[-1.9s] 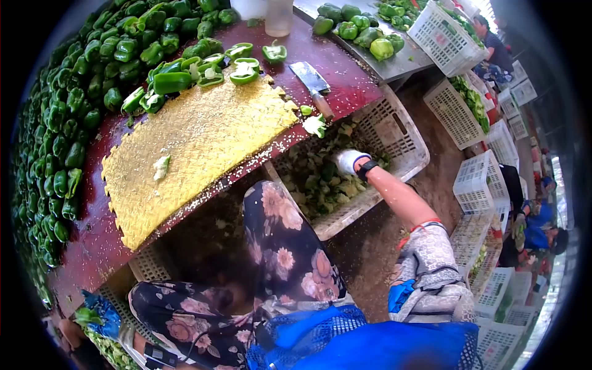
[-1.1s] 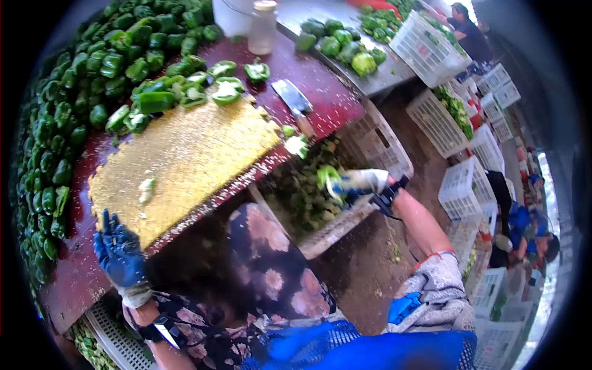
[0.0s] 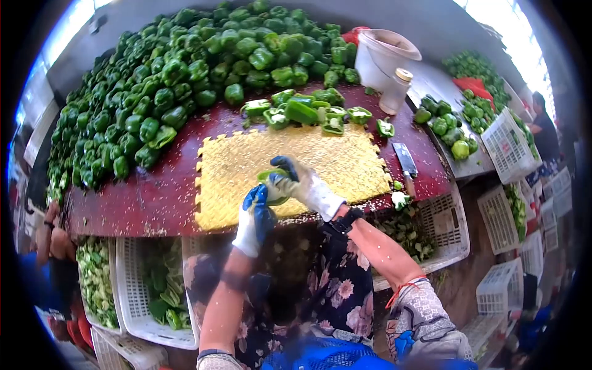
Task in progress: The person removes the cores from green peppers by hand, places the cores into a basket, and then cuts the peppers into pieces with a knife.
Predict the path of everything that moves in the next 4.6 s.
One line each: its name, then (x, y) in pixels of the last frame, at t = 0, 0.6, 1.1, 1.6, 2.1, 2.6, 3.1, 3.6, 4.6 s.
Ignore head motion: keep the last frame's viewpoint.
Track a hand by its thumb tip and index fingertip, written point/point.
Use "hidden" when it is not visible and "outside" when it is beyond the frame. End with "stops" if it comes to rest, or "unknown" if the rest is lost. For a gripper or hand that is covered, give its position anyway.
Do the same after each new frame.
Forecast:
green pepper half: (272, 179) (261, 195) (258, 197) (257, 200) (278, 188) (308, 150) hidden hidden hidden
green pepper half: (333, 126) (333, 126) (333, 126) (333, 126) (333, 126) (333, 126) (333, 126) (335, 122) (261, 196)
pale pepper core: (271, 176) (271, 176) (271, 176) (271, 176) (271, 176) (271, 176) (273, 178) (311, 165) (311, 165)
white pepper core with stem: (400, 199) (400, 199) (400, 199) (400, 199) (400, 199) (400, 199) (367, 225) hidden hidden
left hand: (264, 187)/(268, 188) (261, 206)/(263, 189) (266, 207)/(268, 195) (240, 200)/(245, 195) (266, 207)/(263, 194) (262, 197)/(257, 184) (283, 190)/(268, 169) (299, 197)/(293, 182) (259, 193)/(265, 191)
right hand: (274, 179)/(279, 157) (261, 197)/(251, 180) (249, 199)/(247, 182) (249, 211)/(245, 186) (271, 190)/(273, 175) (312, 145)/(313, 137) (389, 196)/(396, 178) (339, 119)/(346, 108) (261, 205)/(254, 182)

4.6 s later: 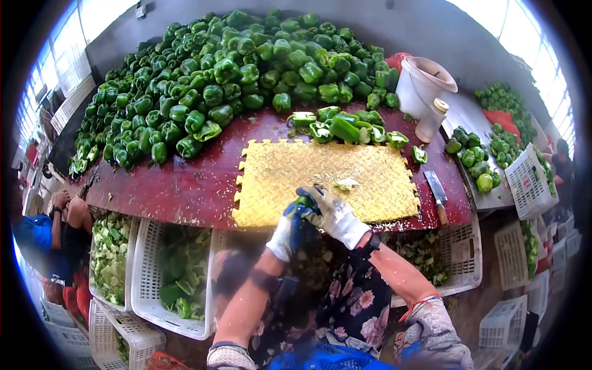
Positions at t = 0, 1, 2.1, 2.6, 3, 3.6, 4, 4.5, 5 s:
long green pepper half: (344, 129) (344, 129) (301, 197) (299, 202) (304, 199) (335, 178) (306, 192) (307, 188) (307, 193)
green and white pepper core: hidden hidden hidden hidden hidden (291, 191) (297, 170) stops
left hand: (303, 199)/(309, 198) (292, 197)/(295, 191) (283, 191)/(291, 185) (297, 201)/(294, 194) (301, 206)/(294, 187) (301, 197)/(288, 174) (299, 189)/(301, 188) (304, 202)/(286, 180) (319, 213)/(318, 205)
right hand: (306, 210)/(303, 187) (310, 200)/(307, 174) (304, 191)/(305, 180) (300, 205)/(301, 180) (306, 198)/(313, 167) (342, 170)/(345, 157) (317, 201)/(316, 178) (326, 187)/(323, 177) (327, 187)/(325, 180)

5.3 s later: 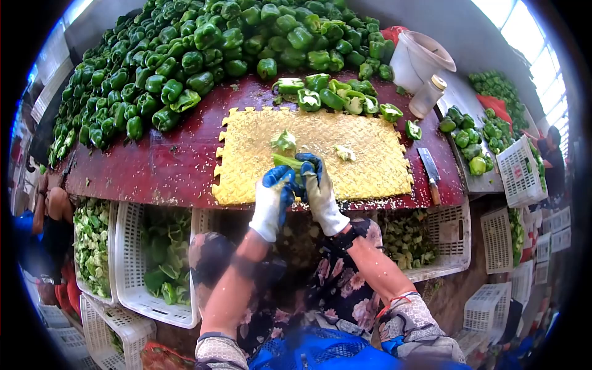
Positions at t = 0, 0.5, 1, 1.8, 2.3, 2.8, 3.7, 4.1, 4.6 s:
long green pepper half: (289, 165) (287, 170) (182, 210) hidden hidden hidden hidden hidden hidden
green pepper half: hidden hidden hidden (326, 174) (298, 171) (289, 174) (290, 179) (298, 176) (335, 152)
left hand: (291, 171)/(293, 167) (291, 174)/(292, 173) (294, 176)/(292, 168) (304, 166)/(310, 165) (295, 168)/(293, 161) (287, 173)/(287, 162) (286, 175)/(289, 167) (297, 182)/(296, 172) (293, 171)/(288, 168)
right hand: (308, 167)/(304, 155) (309, 175)/(305, 159) (342, 134)/(348, 107) (353, 169)/(334, 160) (313, 165)/(305, 157) (300, 187)/(302, 155) (298, 193)/(296, 163) (299, 191)/(298, 161) (338, 157)/(346, 147)

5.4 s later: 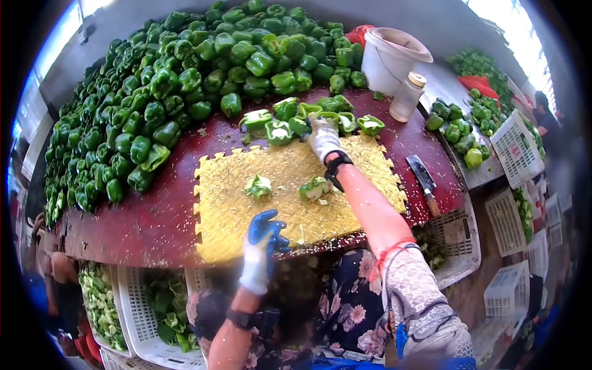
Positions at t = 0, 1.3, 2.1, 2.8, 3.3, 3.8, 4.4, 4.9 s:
green pepper half: (300, 126) (260, 217) (260, 220) (284, 211) (304, 197) (169, 316) hidden hidden
left hand: (274, 223)/(273, 211) (249, 219)/(259, 209) (260, 223)/(267, 219) (284, 238)/(255, 201) (264, 224)/(233, 205) (257, 225)/(248, 212) (272, 225)/(271, 211) (293, 231)/(288, 211)
right hand: (303, 132)/(309, 115) (284, 202)/(282, 183) (271, 233)/(268, 201) (285, 214)/(292, 191) (303, 205)/(308, 186) (318, 139)/(321, 113) (323, 147)/(329, 135) (304, 179)/(308, 155)

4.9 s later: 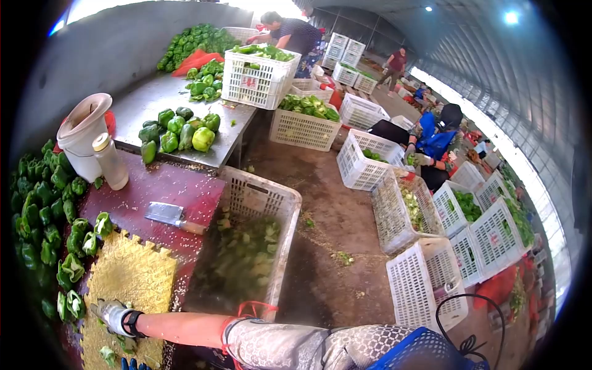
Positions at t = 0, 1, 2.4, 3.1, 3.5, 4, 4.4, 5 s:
green pepper piece: hidden (133, 369) outside outside (127, 363) (99, 329) (107, 347) hidden
pale pepper core: (124, 326) (124, 326) (124, 326) (124, 326) (124, 326) (124, 326) (124, 326) (124, 314)
green and white pepper core: (108, 355) (108, 355) (108, 355) (108, 355) (108, 355) (108, 355) (108, 355) (137, 364)
left hand: (143, 368)/(128, 359) outside outside outside outside outside outside (135, 367)/(122, 366)
right hand: (109, 326)/(94, 306) outside/(125, 367) outside/(126, 362) outside/(126, 366) (129, 366)/(123, 357) (102, 336)/(98, 328) (113, 353)/(110, 341) (128, 354)/(113, 346)

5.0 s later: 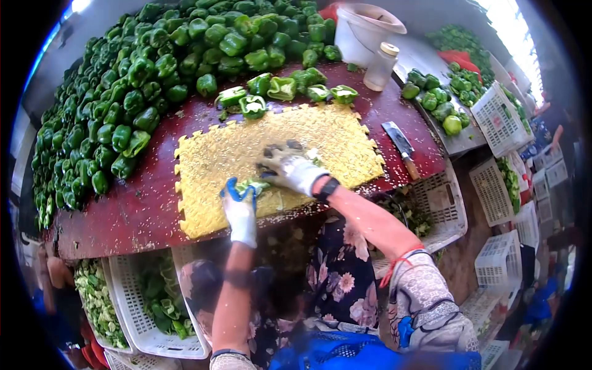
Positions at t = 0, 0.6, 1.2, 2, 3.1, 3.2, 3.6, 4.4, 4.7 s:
green pepper piece with core: (344, 93) (342, 92) (269, 172) (274, 185) (253, 194) (255, 194) (264, 183) hidden hidden
left hand: (254, 188)/(239, 175) (284, 183)/(284, 172) (260, 180)/(260, 175) (271, 193)/(261, 180) (249, 194)/(250, 184) (249, 193)/(242, 178) (250, 194)/(235, 168) (221, 193)/(213, 184) (222, 190)/(216, 182)
right hand: (267, 176)/(259, 158) (345, 99)/(349, 81) (285, 191)/(275, 167) (268, 175)/(275, 160) (250, 202)/(247, 172) (248, 203)/(247, 176) (263, 165)/(260, 163) (246, 113)/(255, 94) (246, 115)/(249, 101)

